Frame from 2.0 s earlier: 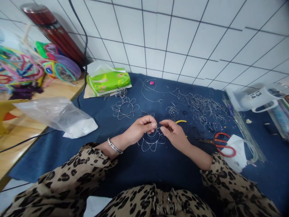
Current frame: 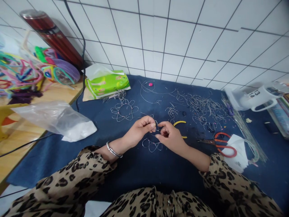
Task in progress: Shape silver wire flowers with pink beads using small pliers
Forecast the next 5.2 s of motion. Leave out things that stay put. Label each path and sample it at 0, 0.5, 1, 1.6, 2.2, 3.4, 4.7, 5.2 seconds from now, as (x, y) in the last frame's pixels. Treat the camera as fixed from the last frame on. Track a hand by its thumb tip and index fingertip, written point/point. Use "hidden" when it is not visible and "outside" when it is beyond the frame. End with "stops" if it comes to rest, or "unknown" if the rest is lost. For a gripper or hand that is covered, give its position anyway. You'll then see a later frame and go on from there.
right hand: (158, 135)/(159, 127) (161, 132)/(158, 129) (161, 130)/(157, 127) (162, 131)/(157, 125) (162, 129)/(157, 125) (161, 135)/(162, 133) (167, 126)/(163, 131) (160, 135)/(163, 133)

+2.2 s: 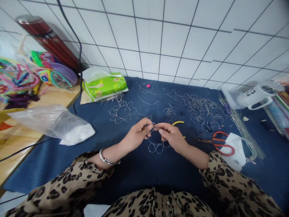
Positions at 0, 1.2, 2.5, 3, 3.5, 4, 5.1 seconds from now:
silver wire flower: (156, 140) (154, 139) (153, 136) (152, 135) (153, 135) (155, 141) (156, 144)
right hand: (160, 130)/(155, 126) (159, 135)/(160, 134) (165, 127)/(161, 131) (158, 135)/(161, 134) (162, 129)/(160, 128) (164, 125)/(161, 125) (162, 129)/(160, 126)

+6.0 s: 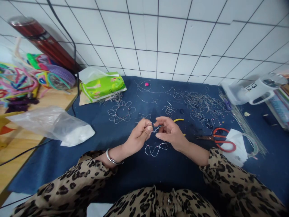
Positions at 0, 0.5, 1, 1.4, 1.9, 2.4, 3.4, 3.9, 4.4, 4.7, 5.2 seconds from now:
silver wire flower: (154, 142) (154, 141) (155, 141) (154, 137) (158, 138) (158, 139) (158, 141) (157, 142) (157, 142) stops
right hand: (158, 136)/(157, 120) (157, 137)/(155, 122) (158, 137)/(158, 125) (159, 134)/(162, 127) (160, 131)/(164, 123) (159, 132)/(162, 123) (159, 133)/(162, 128) (158, 134)/(161, 131) stops

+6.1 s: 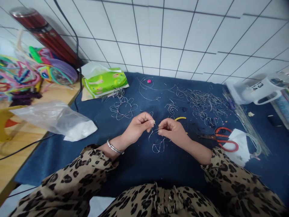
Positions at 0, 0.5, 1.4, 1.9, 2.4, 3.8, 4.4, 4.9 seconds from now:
silver wire flower: (158, 140) (157, 139) (157, 138) (157, 138) (161, 136) stops
left hand: (154, 121)/(153, 123) (155, 121)/(153, 123) (155, 123)/(153, 125) (154, 122)/(153, 124) (156, 125)/(157, 122) (158, 129)/(158, 129) (158, 130)/(158, 131) (157, 127)/(157, 127)
right hand: (160, 132)/(160, 127) (159, 132)/(159, 127) (161, 127)/(160, 126) (163, 124)/(162, 124) (166, 121)/(164, 121) (165, 123)/(164, 123) (165, 125)/(164, 126) (165, 125)/(164, 123)

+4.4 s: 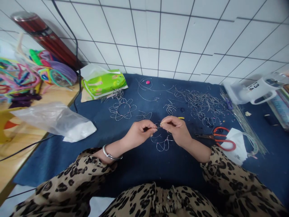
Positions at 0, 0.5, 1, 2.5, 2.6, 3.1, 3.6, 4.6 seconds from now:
left hand: (156, 130)/(156, 131) (155, 127)/(156, 127) (155, 126)/(156, 126) (154, 126)/(155, 124) (154, 127)/(155, 125) (154, 127)/(155, 126) (155, 127)/(155, 126) (156, 127)/(156, 128)

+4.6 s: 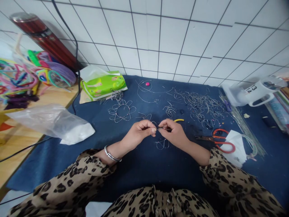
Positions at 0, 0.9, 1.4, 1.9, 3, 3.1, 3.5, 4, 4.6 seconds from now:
silver wire flower: (160, 137) (161, 136) (162, 136) (162, 137) (160, 136) (160, 136) (159, 135) (159, 132) (158, 129)
small yellow-handled pliers: (178, 121) (178, 121) (178, 121) (178, 121) (178, 121) (178, 121) (178, 121) (173, 124) (177, 124)
right hand: (161, 130)/(160, 128) (162, 127)/(157, 125) (160, 131)/(157, 125) (161, 130)/(159, 129) (162, 128)/(160, 128) (162, 128)/(160, 128) (164, 129)/(159, 124) (175, 130)/(174, 119) (180, 131)/(179, 124)

